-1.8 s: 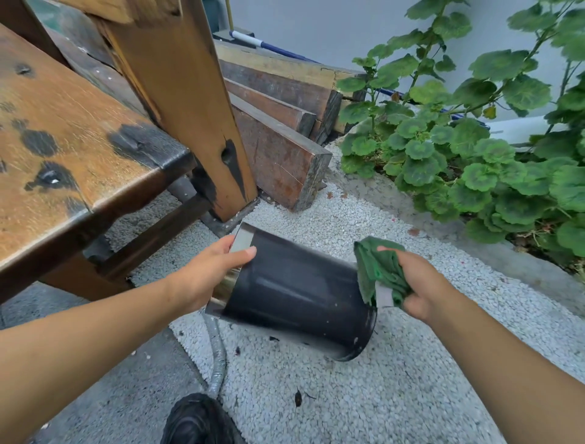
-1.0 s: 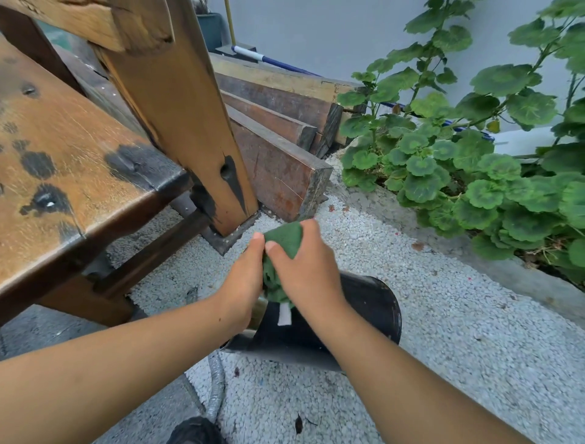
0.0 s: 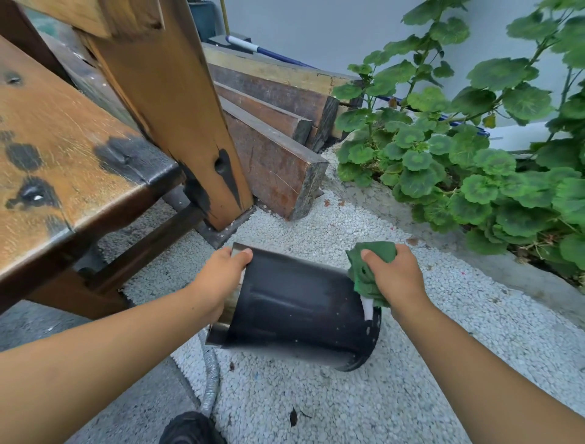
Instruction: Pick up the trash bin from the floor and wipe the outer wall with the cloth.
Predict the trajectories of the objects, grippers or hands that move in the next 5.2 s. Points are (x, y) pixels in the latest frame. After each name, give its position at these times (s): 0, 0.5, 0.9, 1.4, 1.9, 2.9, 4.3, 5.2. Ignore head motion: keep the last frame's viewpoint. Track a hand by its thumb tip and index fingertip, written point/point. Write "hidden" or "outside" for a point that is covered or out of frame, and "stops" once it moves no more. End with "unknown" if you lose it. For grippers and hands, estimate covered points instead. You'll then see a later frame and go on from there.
black trash bin with silver rim: (292, 307) (291, 320) (300, 329) (296, 322) (294, 304) (293, 312) (285, 300) (289, 295)
green cloth: (369, 270) (377, 273) (299, 250) (295, 255) (343, 259) (277, 255) (334, 255) (278, 255)
left hand: (250, 245)/(245, 249) (251, 258)/(255, 261) (265, 242)/(277, 247) (279, 241)/(278, 248) (269, 248)/(270, 250) (253, 232)/(271, 249) (263, 246)/(264, 256) (265, 225)/(263, 239)
right hand: (363, 248)/(374, 251) (372, 248)/(371, 252) (294, 232)/(308, 230) (287, 243)/(310, 230) (338, 249)/(358, 242) (269, 241)/(287, 236) (330, 248)/(348, 239) (273, 246)/(295, 233)

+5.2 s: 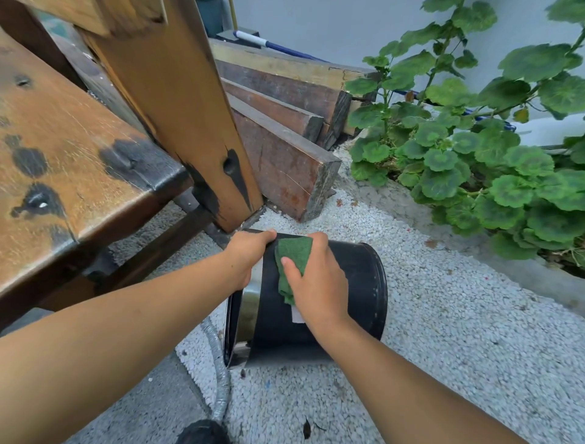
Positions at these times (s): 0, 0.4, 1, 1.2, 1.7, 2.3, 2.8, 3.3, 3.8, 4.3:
black trash bin with silver rim: (302, 304) (295, 300) (294, 304) (293, 308) (293, 306) (285, 306) (282, 306) (279, 306) (283, 316) (291, 298)
green cloth: (291, 264) (327, 265) (377, 252) (390, 236) (349, 250) (339, 275) (338, 300) (338, 309) (352, 296) (352, 274)
left hand: (276, 230)/(274, 244) (271, 231)/(252, 246) (264, 238)/(245, 251) (261, 250)/(257, 267) (259, 245)/(253, 257) (250, 241)/(244, 255) (243, 237)/(239, 255) (238, 352)/(222, 351) (247, 295)/(254, 292) (263, 257)/(264, 261)
right hand: (285, 254)/(308, 239) (322, 254)/(342, 245) (376, 232)/(389, 237) (387, 215)/(400, 216) (347, 259)/(346, 245) (341, 296)/(334, 276) (344, 326)/(333, 306) (347, 338)/(331, 318) (345, 297)/(346, 287) (351, 276)/(350, 271)

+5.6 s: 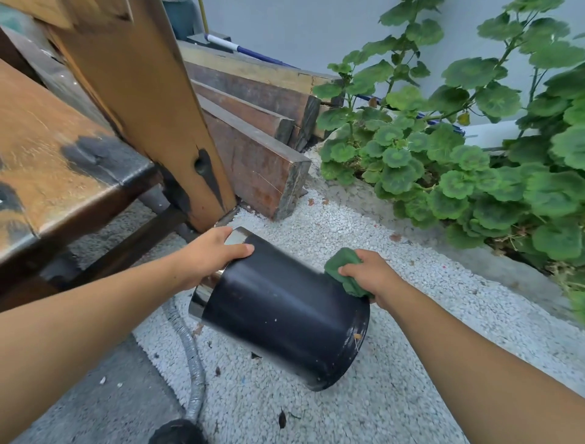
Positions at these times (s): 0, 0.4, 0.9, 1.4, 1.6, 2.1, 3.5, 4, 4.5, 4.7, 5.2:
black trash bin with silver rim: (283, 309) (281, 309) (274, 304) (267, 301) (268, 300) (277, 284) (251, 295) (250, 296) (244, 304) stops
green cloth: (346, 270) (344, 274) (339, 270) (334, 294) (327, 313) (345, 279) (316, 291) (304, 326) (300, 318) (304, 318) (297, 313)
left hand: (254, 247)/(248, 243) (253, 248)/(250, 255) (245, 241)/(240, 249) (248, 236)/(242, 242) (246, 235)/(238, 244) (250, 258)/(244, 269) (228, 238)/(229, 253) (224, 239)/(224, 254) (210, 270)/(199, 276) (211, 269)/(201, 273) (208, 269)/(188, 286)
right hand: (341, 270)/(340, 265) (336, 278)/(337, 276) (331, 263)/(333, 269) (331, 312)/(327, 289) (329, 347)/(314, 318) (353, 303)/(337, 279) (325, 316)/(309, 278) (311, 357)/(296, 315) (301, 345)/(291, 311) (298, 350)/(291, 307) (304, 342)/(290, 309)

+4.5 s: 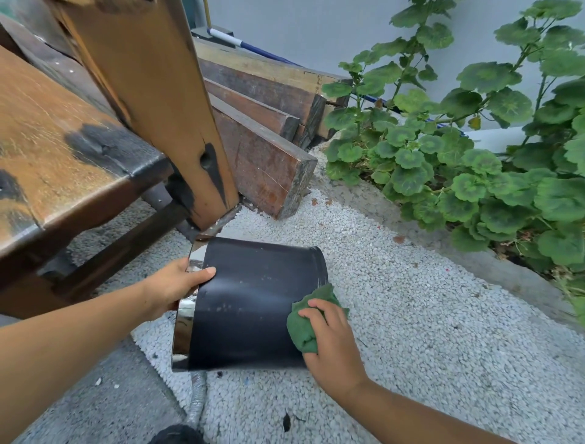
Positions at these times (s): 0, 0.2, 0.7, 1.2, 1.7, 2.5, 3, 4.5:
black trash bin with silver rim: (251, 304) (251, 303) (248, 303) (255, 305) (264, 300) (262, 298) (272, 284) (270, 280)
green cloth: (309, 319) (313, 319) (307, 313) (326, 288) (333, 283) (323, 330) (349, 283) (328, 301)
left hand: (217, 268)/(205, 274) (219, 267)/(207, 271) (215, 267)/(194, 284) (212, 260)/(221, 252) (236, 244)/(231, 251) (234, 242)/(231, 246) (254, 217)/(257, 225) (256, 207)/(239, 213)
right hand: (311, 347)/(300, 311) (307, 351)/(300, 307) (313, 343)/(299, 309) (324, 288)/(320, 276) (332, 286)/(324, 276) (325, 359)/(315, 315) (348, 283)/(340, 271) (324, 333)/(324, 287)

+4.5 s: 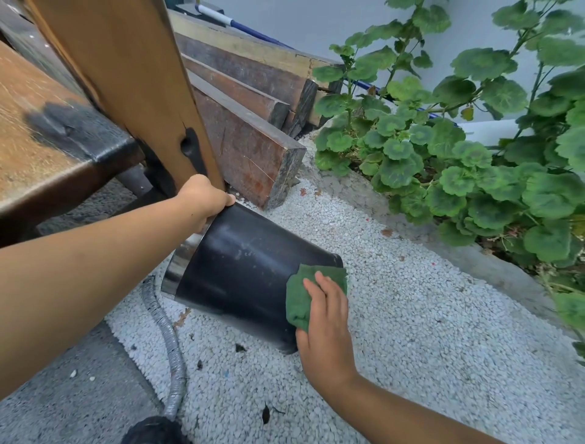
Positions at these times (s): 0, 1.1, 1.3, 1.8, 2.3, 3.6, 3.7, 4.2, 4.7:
black trash bin with silver rim: (251, 273) (238, 286) (231, 287) (239, 288) (252, 304) (284, 312) (282, 300) (284, 223) (285, 222)
green cloth: (309, 295) (311, 265) (305, 281) (289, 333) (290, 290) (321, 290) (324, 283) (308, 228) (305, 231)
left hand: (237, 197)/(220, 203) (238, 209)/(215, 217) (239, 210)/(217, 214) (247, 210)/(226, 219) (268, 218)/(257, 233) (243, 338)/(229, 326) (238, 319)/(228, 304) (241, 241)/(249, 222) (234, 232)/(242, 219)
right hand: (304, 328)/(305, 280) (313, 281)/(305, 255) (305, 298)/(305, 264) (293, 358)/(281, 312) (291, 291)/(280, 274) (330, 320)/(333, 285) (328, 315)/(338, 280) (309, 249)/(321, 223) (304, 253)/(316, 229)

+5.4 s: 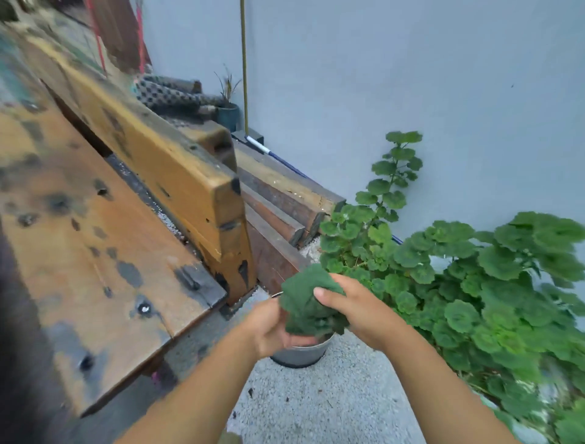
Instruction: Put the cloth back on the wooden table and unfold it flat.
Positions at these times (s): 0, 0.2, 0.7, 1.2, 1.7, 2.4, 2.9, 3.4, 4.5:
green cloth: (312, 301) (278, 303) hidden hidden hidden hidden hidden hidden hidden
left hand: (305, 295)/(319, 299) (289, 270)/(326, 285) unknown
right hand: (313, 292)/(306, 287) (282, 262)/(257, 272) unknown

